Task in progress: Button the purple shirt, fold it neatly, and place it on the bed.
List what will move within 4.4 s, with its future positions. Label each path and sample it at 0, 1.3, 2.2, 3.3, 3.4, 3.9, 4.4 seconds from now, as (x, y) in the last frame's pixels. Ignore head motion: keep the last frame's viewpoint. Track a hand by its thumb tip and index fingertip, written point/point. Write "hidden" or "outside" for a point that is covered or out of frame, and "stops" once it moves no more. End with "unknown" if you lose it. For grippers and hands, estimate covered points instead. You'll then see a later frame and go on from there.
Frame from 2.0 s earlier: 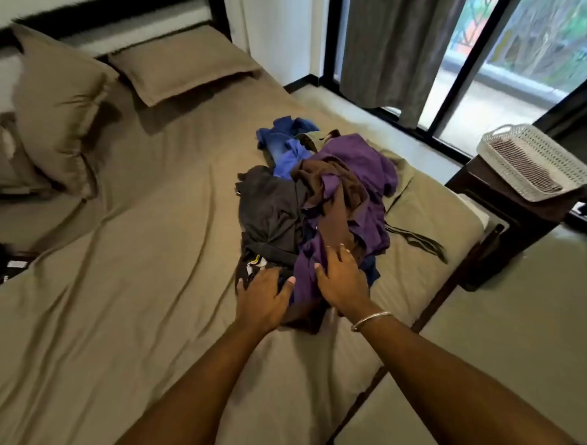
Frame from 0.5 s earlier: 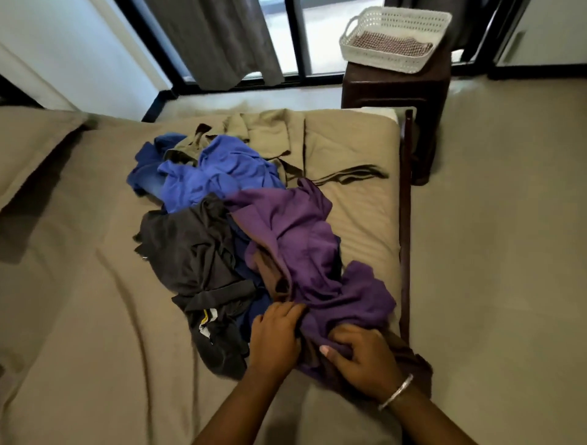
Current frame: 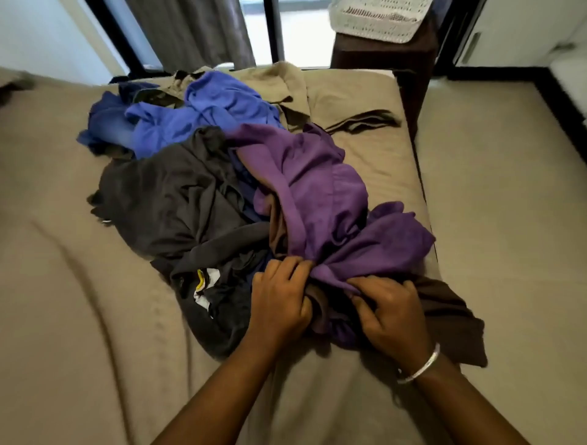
purple shirt with brown inner layer: (326, 225) hidden hidden (299, 443) outside outside outside

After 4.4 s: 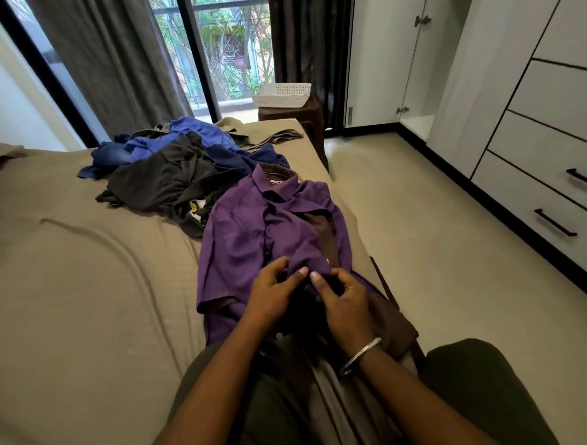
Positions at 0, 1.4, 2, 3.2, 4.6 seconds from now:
left hand: (311, 270)/(303, 276) (274, 251)/(262, 263) (339, 285)/(341, 270) (285, 278)/(281, 270) (291, 284)/(287, 259)
right hand: (317, 271)/(315, 275) (307, 356)/(310, 338) (352, 288)/(360, 285) (354, 306)/(370, 320) (343, 284)/(348, 293)

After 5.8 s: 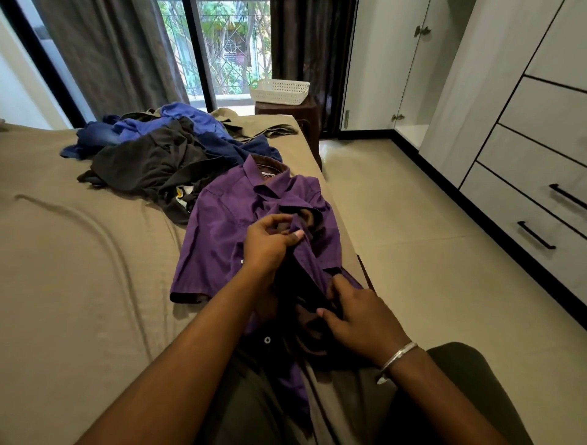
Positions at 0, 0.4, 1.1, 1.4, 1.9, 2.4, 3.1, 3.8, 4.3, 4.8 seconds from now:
purple shirt with brown inner layer: (273, 248) (274, 251) (273, 257) (274, 257) (273, 262) (273, 262) (274, 265) stops
left hand: (301, 235)/(295, 218) (304, 236)/(295, 224) (240, 272)/(222, 261) (256, 296)/(240, 298) (260, 240)/(250, 246) (278, 289)/(266, 313) (264, 291)/(273, 288) (269, 314)/(276, 307) (271, 325)/(257, 310) (286, 302)/(289, 292)
right hand: (315, 308)/(329, 295) (327, 338)/(314, 318) (266, 353)/(284, 337) (274, 357)/(285, 335) (275, 358)/(277, 343) (293, 335)/(294, 306) (331, 295)/(334, 295) (292, 298)/(306, 292) (308, 299)/(312, 292) (300, 298)/(302, 292)

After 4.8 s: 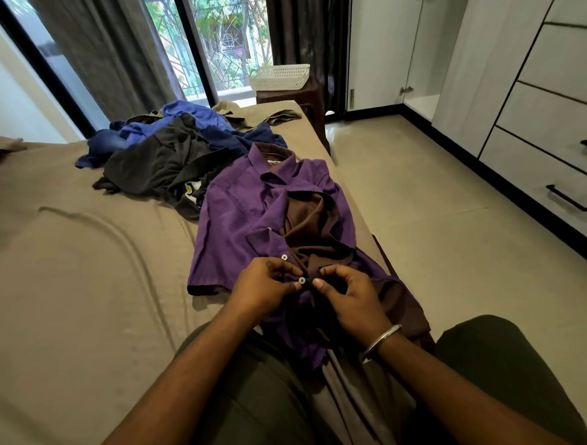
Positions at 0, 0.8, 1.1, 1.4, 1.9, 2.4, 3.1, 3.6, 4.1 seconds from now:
left hand: (301, 285)/(302, 275) (307, 281)/(306, 276) (308, 277)/(306, 276) (306, 277)/(311, 276) (302, 279)/(308, 280) (300, 285)/(306, 289) (299, 275)/(286, 278) (298, 281)/(286, 273) (300, 271)/(296, 274)
right hand: (314, 280)/(315, 273) (311, 281)/(308, 273) (320, 275)/(312, 273) (312, 285)/(314, 276) (306, 292)/(309, 278) (305, 292)/(308, 277) (329, 275)/(335, 259) (306, 261)/(308, 259) (311, 268)/(311, 264)

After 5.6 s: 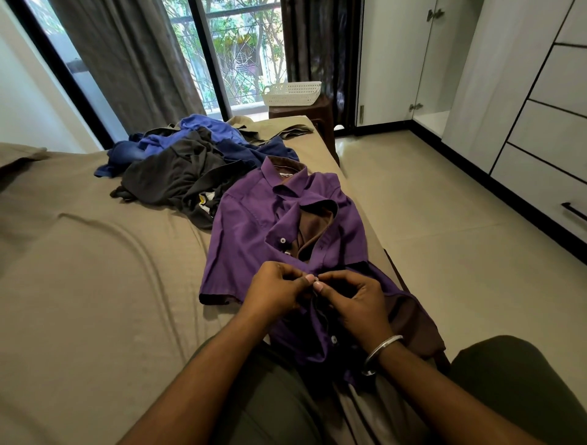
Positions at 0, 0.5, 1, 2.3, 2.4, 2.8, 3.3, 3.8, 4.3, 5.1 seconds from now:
left hand: (312, 275)/(313, 282) (319, 293)/(320, 304) (315, 293)/(305, 307) (311, 284)/(309, 278) (313, 278)/(310, 273) (316, 275)/(313, 270) (323, 272)/(321, 266) (324, 269)/(319, 268) (322, 270)/(321, 270) (316, 276)/(318, 283)
right hand: (316, 285)/(316, 278) (321, 283)/(322, 290) (316, 287)/(324, 280) (324, 277)/(323, 278) (329, 276)/(326, 277) (332, 276)/(330, 273) (327, 270)/(326, 269) (325, 271)/(328, 267) (330, 271)/(327, 268) (316, 287)/(321, 278)

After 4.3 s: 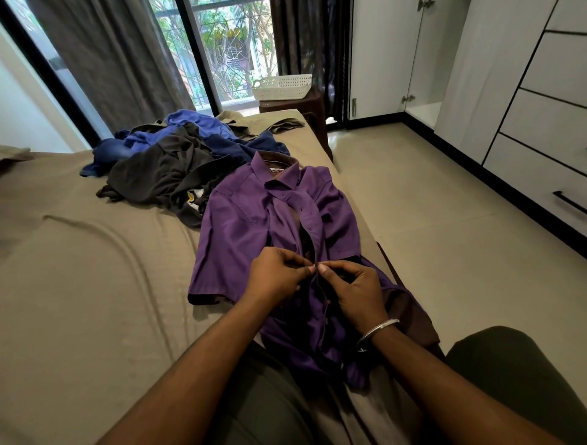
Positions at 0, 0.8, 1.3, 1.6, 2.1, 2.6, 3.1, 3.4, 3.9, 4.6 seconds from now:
left hand: (313, 265)/(312, 266) (307, 271)/(309, 279) (312, 297)/(311, 298) (318, 318)/(321, 321) (312, 266)/(293, 279) (304, 241)/(287, 267) (290, 260)/(289, 261) (287, 259)/(300, 245) (314, 260)/(304, 255) (318, 263)/(312, 260)
right hand: (321, 266)/(318, 263) (307, 283)/(312, 273) (318, 270)/(321, 272) (313, 286)/(320, 272) (308, 291)/(318, 267) (308, 284)/(320, 267) (337, 269)/(334, 265) (340, 279)/(324, 260) (324, 265)/(326, 257) (325, 262)/(330, 260)

